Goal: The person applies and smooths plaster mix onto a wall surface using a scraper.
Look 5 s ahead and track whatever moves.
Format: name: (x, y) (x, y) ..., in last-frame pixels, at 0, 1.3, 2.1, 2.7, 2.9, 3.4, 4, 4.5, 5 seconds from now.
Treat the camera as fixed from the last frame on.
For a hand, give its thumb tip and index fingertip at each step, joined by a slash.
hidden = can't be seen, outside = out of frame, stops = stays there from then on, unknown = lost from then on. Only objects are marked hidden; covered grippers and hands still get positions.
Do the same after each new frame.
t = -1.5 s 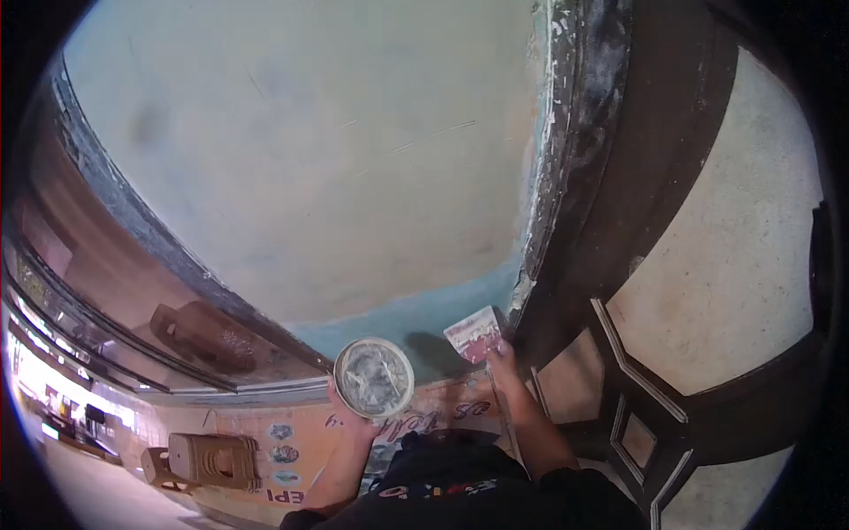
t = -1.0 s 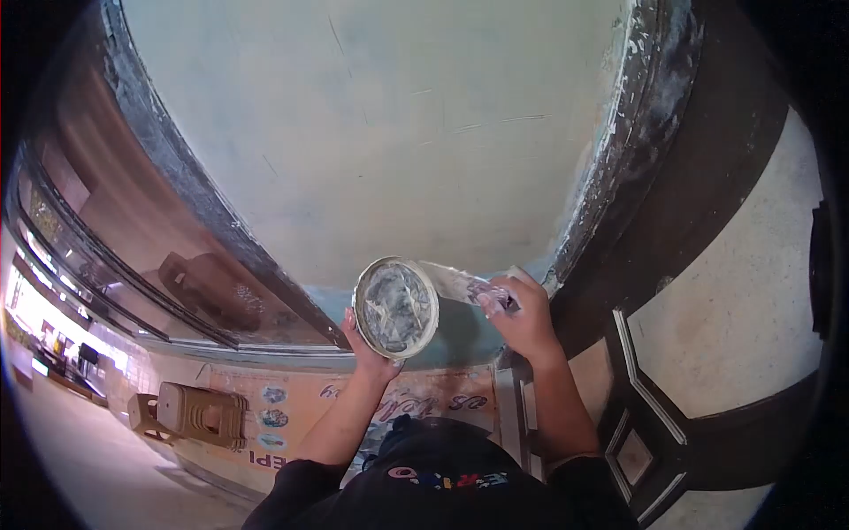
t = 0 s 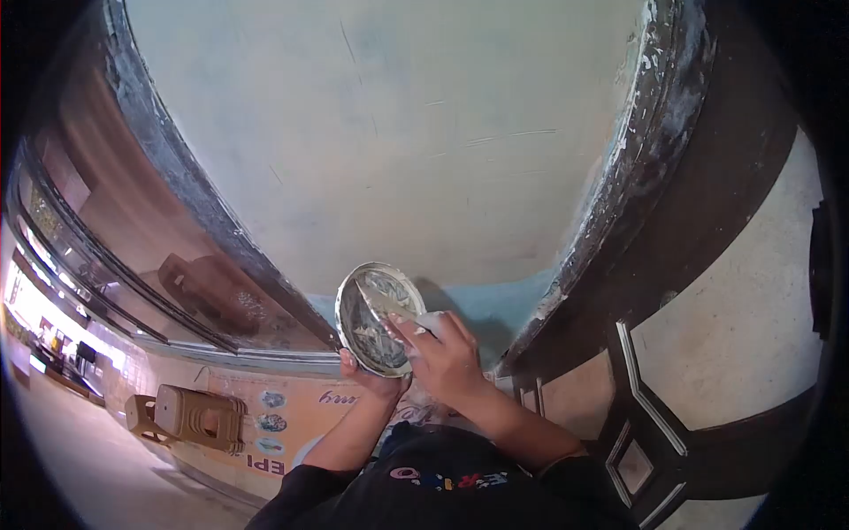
round plaster-smeared lid: (379, 319) (398, 333) (425, 355) (440, 362) (435, 362) (431, 362) (431, 366) (388, 323) (285, 291)
red plaster scraper: (394, 310) (520, 277) (517, 276) (526, 256) (505, 313) (496, 307) (499, 341) (478, 280) (334, 311)
left hand: (334, 355)/(368, 308) (344, 328)/(381, 309) (375, 341)/(416, 328) (392, 347)/(434, 339) (383, 349)/(429, 338) (384, 346)/(425, 336) (384, 350)/(426, 340) (332, 323)/(376, 297) (227, 320)/(274, 262)
right hand: (412, 346)/(402, 321) (525, 283)/(527, 278) (524, 285)/(526, 280) (528, 269)/(535, 266) (511, 319)/(515, 312) (502, 315)/(507, 310) (507, 345)/(510, 341) (496, 295)/(504, 285) (389, 333)/(351, 320)

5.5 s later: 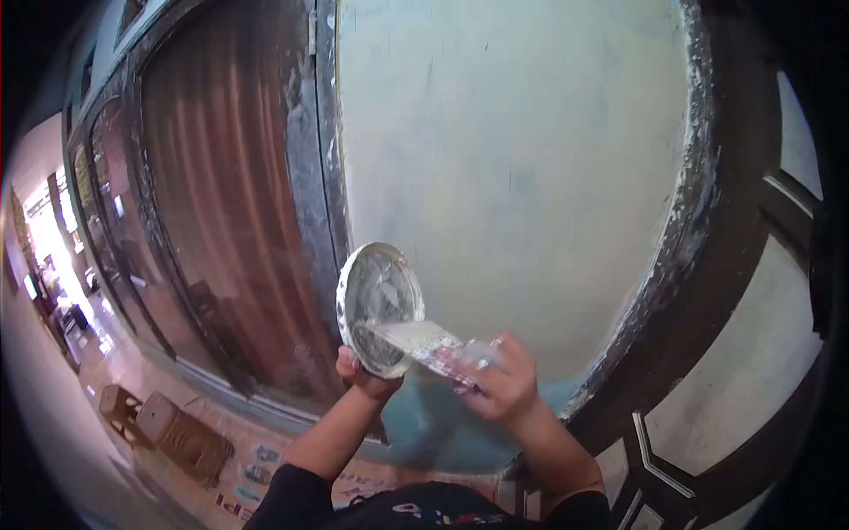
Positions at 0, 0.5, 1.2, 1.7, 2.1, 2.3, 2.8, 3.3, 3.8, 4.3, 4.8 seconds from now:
round plaster-smeared lid: (381, 310) (344, 303) (340, 304) (352, 322) (369, 334) (374, 334) (383, 322) (412, 325) (361, 331) (282, 312) hidden
red plaster scraper: (431, 350) (361, 320) (368, 318) (401, 313) (388, 322) (379, 329) (444, 218) (468, 51) outside outside hidden
left hand: (332, 360)/(369, 311) (307, 345)/(359, 298) (274, 318)/(312, 281) (288, 308)/(335, 285) (309, 316)/(361, 296) (317, 314)/(367, 297) (324, 311)/(370, 288) (351, 320)/(398, 292) (304, 328)/(344, 301) (237, 313)/(269, 287) unknown
right hand: (458, 383)/(450, 355) (396, 364)/(371, 334) (401, 345)/(380, 334) (423, 334)/(409, 325) (410, 330)/(394, 320) (404, 333)/(391, 326) (491, 224)/(477, 212) (534, 94)/(505, 67) outside outside outside

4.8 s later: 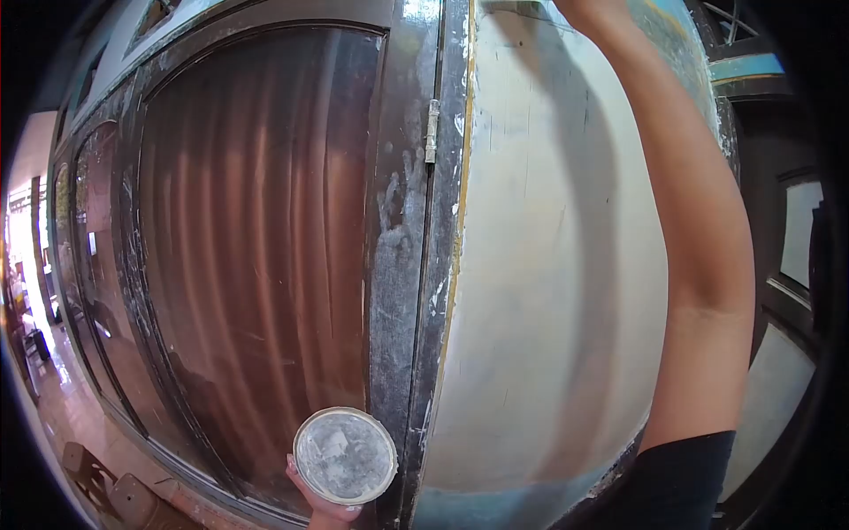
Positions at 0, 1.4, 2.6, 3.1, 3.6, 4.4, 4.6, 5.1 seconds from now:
round plaster-smeared lid: hidden hidden (368, 476) (371, 481) (375, 486) (404, 449) (422, 459) (491, 480)
red plaster scraper: hidden (509, 26) hidden (510, 12) (490, 20) (445, 433) (468, 431) (505, 468)
right hand: outside (532, 38)/(530, 36) (545, 5)/outside (541, 36)/(537, 34) (510, 27)/(501, 19) (474, 436)/(470, 413) (493, 425)/(489, 408) (530, 458)/(525, 440)

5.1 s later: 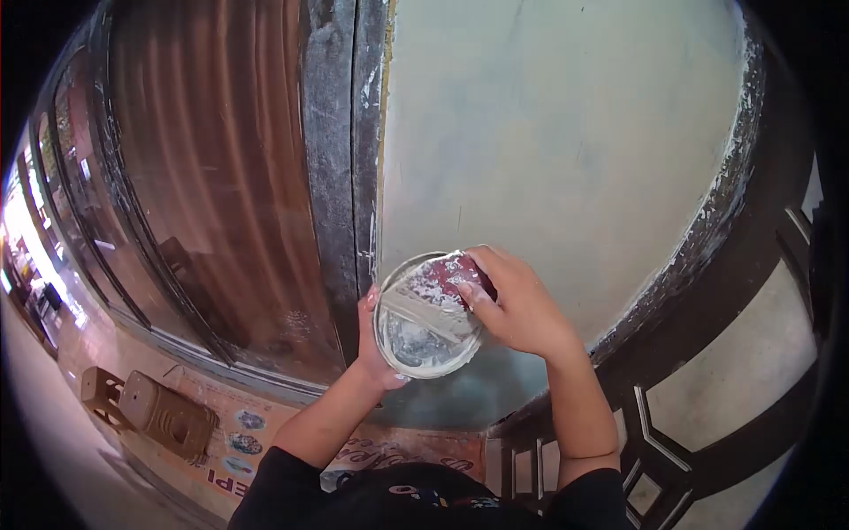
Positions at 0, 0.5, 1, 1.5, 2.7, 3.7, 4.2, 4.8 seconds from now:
round plaster-smeared lid: (428, 315) (493, 307) (481, 331) (472, 326) (440, 330) (490, 323) (465, 314) (431, 290)
red plaster scraper: (436, 294) (521, 293) (503, 315) (496, 310) (454, 345) (712, 113) hidden hidden
left hand: (367, 282)/(426, 273) (396, 331)/(465, 305) (420, 345)/(476, 307) (422, 327)/(471, 305) (392, 328)/(442, 311) (439, 330)/(487, 300) (415, 336)/(455, 291) (374, 309)/(422, 272)
right hand: (469, 288)/(466, 261) (541, 285)/(535, 267) (523, 313)/(524, 302) (516, 308)/(518, 290) (492, 335)/(467, 328) (727, 139)/(726, 122) unknown

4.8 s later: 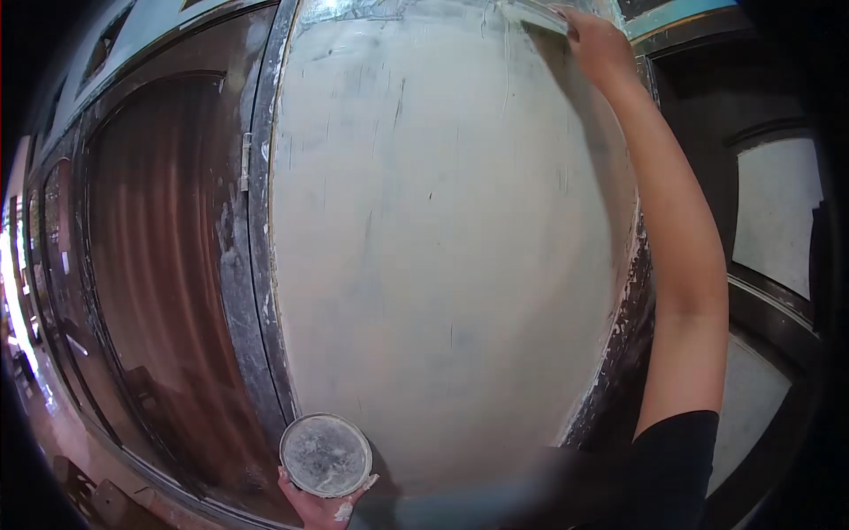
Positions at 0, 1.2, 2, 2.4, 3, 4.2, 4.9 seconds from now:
round plaster-smeared lid: (325, 456) (327, 460) (357, 462) (358, 473) (330, 478) (300, 472) (278, 470)
red plaster scraper: (544, 13) (559, 32) (592, 69) (632, 74) (547, 42) outside outside
left hand: (279, 468)/(320, 441) (283, 476)/(319, 444) (314, 477)/(349, 447) (310, 491)/(349, 458) (285, 495)/(323, 464) (260, 490)/(291, 458) (237, 479)/(270, 457)
right hand: (573, 34)/(559, 16) (584, 49)/(575, 35) (613, 91)/(605, 83) (652, 95)/(644, 75) (571, 57)/(558, 40) outside outside

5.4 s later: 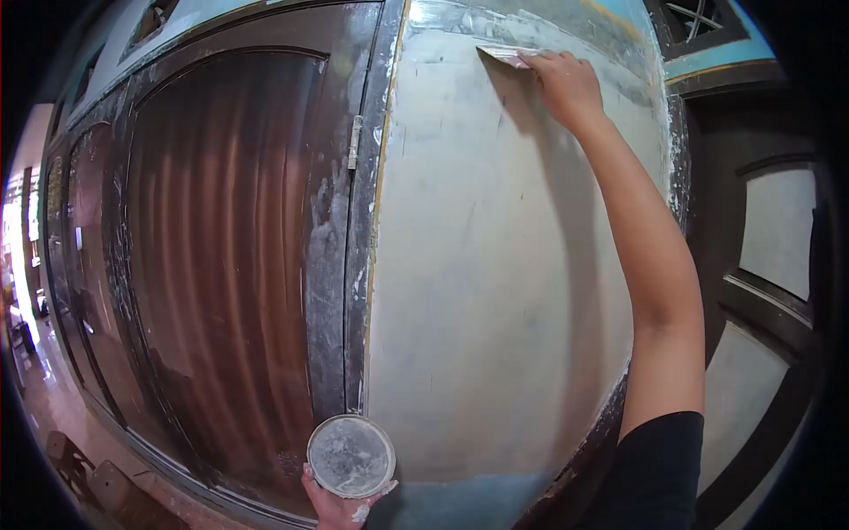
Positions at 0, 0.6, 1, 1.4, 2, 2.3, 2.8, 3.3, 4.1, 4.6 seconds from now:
round plaster-smeared lid: (350, 456) (417, 484) (415, 487) (415, 493) (358, 469) (342, 463) (315, 444) (304, 446) (288, 437) (286, 435)
red plaster scraper: (509, 56) (497, 450) (457, 483) (447, 487) (388, 464) (345, 460) (324, 445) (328, 451) (312, 458) (278, 461)
left hand: (304, 465)/(345, 442) (371, 503)/(406, 467) (381, 519)/(397, 485) outside/(395, 495) (310, 499)/(341, 461) (292, 465)/(326, 451) (269, 446)/(308, 434) (271, 460)/(299, 440) (251, 457)/(279, 437) (249, 463)/(275, 445)
right hand: (544, 76)/(528, 65) (517, 447)/(512, 435) (477, 483)/(471, 466) (471, 491)/(460, 469) (405, 465)/(402, 441) (372, 458)/(368, 434) (345, 446)/(347, 418) (347, 454)/(356, 427) (350, 472)/(338, 467) (307, 485)/(309, 483)

